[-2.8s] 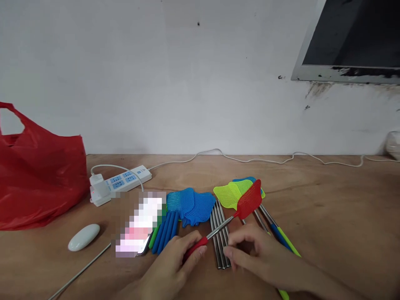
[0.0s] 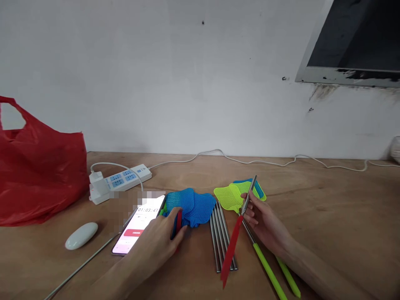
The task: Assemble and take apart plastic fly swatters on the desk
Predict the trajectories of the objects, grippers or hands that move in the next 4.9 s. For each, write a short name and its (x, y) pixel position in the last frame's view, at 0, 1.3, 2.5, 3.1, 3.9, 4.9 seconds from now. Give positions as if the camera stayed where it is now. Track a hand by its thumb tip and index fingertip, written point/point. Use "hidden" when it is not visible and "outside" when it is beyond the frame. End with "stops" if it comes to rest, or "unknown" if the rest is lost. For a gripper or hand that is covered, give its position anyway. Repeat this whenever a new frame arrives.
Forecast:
red fly swatter head: (231, 250) (235, 175) (253, 201) (230, 213) (231, 221) (228, 231)
steel telescopic rod: (248, 196) (259, 236) (210, 231) (172, 270) (178, 272) hidden
left hand: (183, 225)/(183, 216) (189, 232)/(179, 244) (199, 236)/(188, 255) (205, 238)/(194, 252) (211, 246)/(202, 261) (203, 255)/(196, 271)
right hand: (246, 193)/(242, 198) (242, 199)/(243, 203) (240, 206)/(240, 214) (231, 218)/(230, 223) (234, 223)/(239, 236) (234, 212)/(234, 219)

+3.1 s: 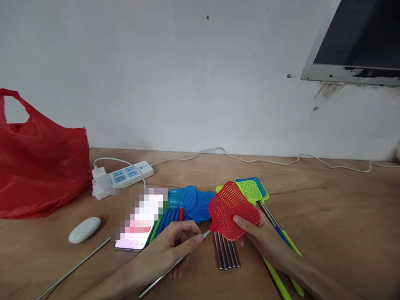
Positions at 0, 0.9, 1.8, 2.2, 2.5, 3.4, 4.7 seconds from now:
red fly swatter head: (233, 210) (234, 218) (231, 229) (242, 206) (220, 204) (206, 209) (206, 209)
steel telescopic rod: (175, 265) (181, 267) hidden hidden (201, 230) (205, 235) (225, 225)
left hand: (208, 234)/(197, 248) (214, 242)/(204, 257) (206, 251)/(198, 267) unknown
right hand: (234, 215)/(233, 221) (237, 220)/(242, 234) (237, 210)/(237, 216) (245, 200)/(244, 194) (227, 197)/(224, 204) (215, 233)/(211, 226) (248, 195)/(249, 197)

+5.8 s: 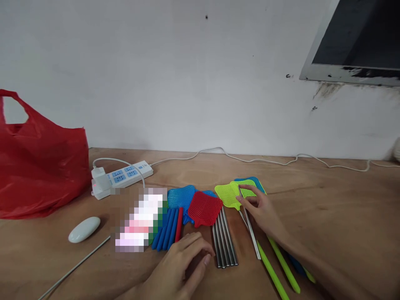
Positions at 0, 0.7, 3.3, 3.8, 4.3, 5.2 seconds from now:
steel telescopic rod: (250, 225) (234, 239) (238, 242) stops
lime green fly swatter head: (227, 196) (227, 196) (227, 196) (227, 196) (227, 196) (234, 180)
steel telescopic rod: (246, 223) (246, 223) (246, 223) (246, 223) (246, 223) (257, 214)
lime green handle grip: (273, 272) (273, 272) (273, 272) (273, 272) (273, 272) (283, 254)
left hand: (210, 258)/(216, 263) (209, 269)/(222, 236) unknown
right hand: (235, 195)/(237, 190) (228, 221)/(229, 224) (240, 209)/(237, 211) (237, 208)/(235, 214) (243, 208)/(246, 213) (244, 200)/(245, 200)

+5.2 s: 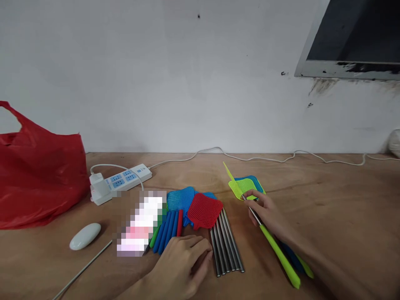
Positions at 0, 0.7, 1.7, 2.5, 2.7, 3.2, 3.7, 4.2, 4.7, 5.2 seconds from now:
lime green fly swatter head: (233, 180) (258, 181) (254, 202) (252, 206) (251, 206) (257, 206) (268, 199) (239, 199) (224, 211) (198, 213)
steel telescopic rod: (255, 216) (238, 209) (223, 237) (222, 240) (222, 238) (225, 242) (228, 241) (233, 250) (232, 252) (225, 240)
lime green handle grip: (279, 256) (217, 246) hidden (191, 284) (189, 288) (183, 299) hidden hidden hidden (200, 276)
left hand: (207, 254)/(209, 266) (211, 241)/(206, 264) (219, 248)/(214, 267) (220, 251)/(217, 266) (219, 248)/(220, 262) (221, 252)/(217, 271) (219, 255)/(212, 275) (224, 261)/(223, 285) (225, 264)/(223, 287) (220, 254)/(219, 275)
right hand: (243, 200)/(244, 200) (245, 197)/(239, 203) (237, 219)/(231, 225) (243, 208)/(244, 220) (238, 212)/(237, 220) (234, 220)/(231, 229) (261, 194)/(268, 207) (241, 202)/(244, 208) (233, 213)/(234, 212) (236, 215)/(225, 222)

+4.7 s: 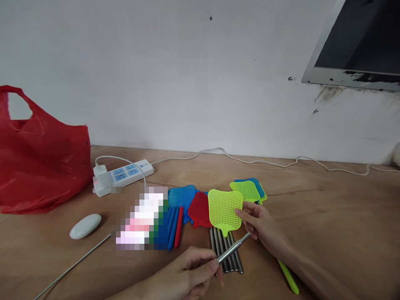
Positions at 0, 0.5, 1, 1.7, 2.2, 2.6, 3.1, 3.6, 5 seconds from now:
lime green fly swatter head: (225, 210) (199, 210) stops
steel telescopic rod: (233, 248) (227, 237) (229, 239) (229, 240) (229, 240) (228, 243) (238, 227) (243, 238) (229, 231)
lime green handle grip: hidden (199, 272) (197, 276) (193, 282) (189, 286) (183, 283) (178, 280) hidden (175, 220)
left hand: (224, 261)/(221, 285) (219, 251)/(217, 273) (218, 250)/(204, 273) (222, 253)/(216, 273) (223, 255)/(222, 280) (223, 252)/(229, 271) (203, 260)/(219, 261) (183, 204)/(188, 197) (210, 250)/(204, 263)
right hand: (234, 212)/(235, 212) (238, 215)/(226, 222) (230, 240)/(228, 241) (230, 240)/(227, 239) (231, 238)/(229, 239) (230, 240)/(228, 241) (254, 202)/(252, 207) (251, 201)/(251, 213) (243, 211)/(243, 217)

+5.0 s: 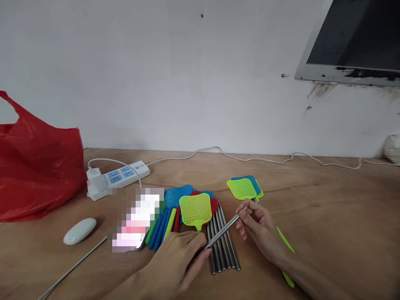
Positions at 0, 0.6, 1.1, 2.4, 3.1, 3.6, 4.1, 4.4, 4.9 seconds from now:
steel telescopic rod: (225, 229) (225, 222) (220, 224) (225, 222) (213, 227) (221, 232) (235, 242) (235, 238) (245, 238)
left hand: (207, 249)/(201, 263) (200, 245)/(193, 261) (204, 243)/(195, 258) (209, 244)/(209, 258) (208, 239)/(208, 254) (210, 251)/(214, 257) (175, 216)/(171, 222) (172, 218)/(174, 220) (172, 218)/(179, 217)
right hand: (238, 209)/(238, 215) (249, 196)/(249, 201) (250, 196)/(246, 201) (253, 194)/(253, 196) (235, 214)/(225, 215) (230, 220)/(229, 223) (246, 203)/(247, 210) (245, 203)/(246, 209) (248, 196)/(245, 206)

